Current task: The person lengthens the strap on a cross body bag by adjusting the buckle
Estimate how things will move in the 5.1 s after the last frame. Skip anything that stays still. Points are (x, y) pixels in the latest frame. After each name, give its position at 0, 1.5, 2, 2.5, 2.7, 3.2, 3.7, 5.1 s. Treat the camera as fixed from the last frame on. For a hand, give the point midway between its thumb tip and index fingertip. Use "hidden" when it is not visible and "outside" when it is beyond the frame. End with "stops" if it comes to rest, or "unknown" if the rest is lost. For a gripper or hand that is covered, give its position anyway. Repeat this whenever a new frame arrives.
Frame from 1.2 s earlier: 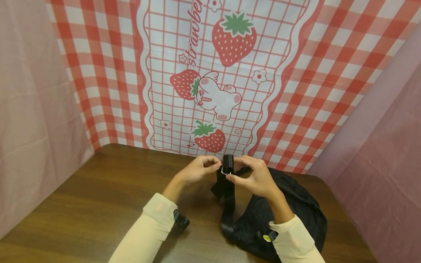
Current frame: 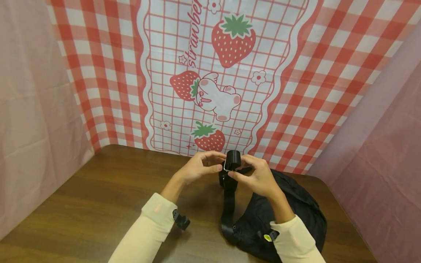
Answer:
left hand: (228, 161) (228, 158) (226, 156) (225, 156) (224, 155) (224, 154) (218, 149) (215, 147)
right hand: (235, 168) (230, 171) (233, 169) (235, 170) (235, 172) (236, 173) (238, 174) (250, 177)

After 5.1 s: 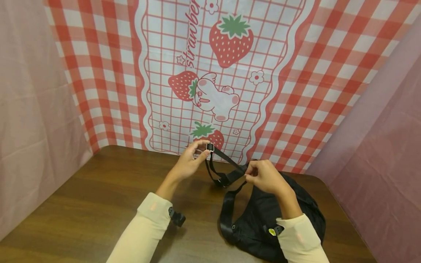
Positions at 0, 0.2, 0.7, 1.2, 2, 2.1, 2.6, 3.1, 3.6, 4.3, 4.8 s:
left hand: (214, 147) (216, 149) (220, 151) (230, 159) (236, 166) (236, 166) (234, 166) (228, 166) (228, 168) (227, 172) (229, 170)
right hand: (249, 177) (250, 178) (247, 176) (241, 167) (237, 170) (237, 170) (239, 171) (238, 172) (236, 175) stops

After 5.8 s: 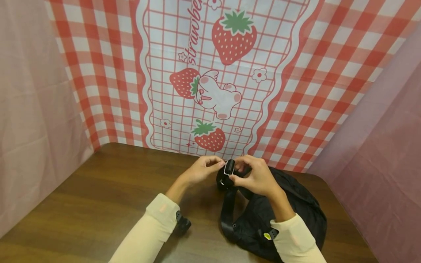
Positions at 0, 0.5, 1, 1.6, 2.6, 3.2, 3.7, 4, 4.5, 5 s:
left hand: (229, 165) (229, 166) (229, 167) (228, 169) (231, 173) (235, 171) (236, 170) (234, 165) stops
right hand: (235, 171) (234, 171) (235, 173) (238, 171) (242, 167) (244, 166) (244, 169) (243, 167) (240, 167) (238, 166)

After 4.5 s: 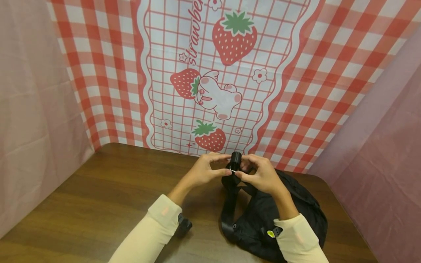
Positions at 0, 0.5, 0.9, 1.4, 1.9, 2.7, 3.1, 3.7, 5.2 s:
left hand: (235, 164) (234, 163) (232, 160) (231, 158) (229, 156) (224, 151) (222, 149) (221, 149) (235, 165)
right hand: (240, 167) (238, 167) (238, 172) (239, 172) (241, 173) (244, 174) (246, 175) (251, 173) (237, 168)

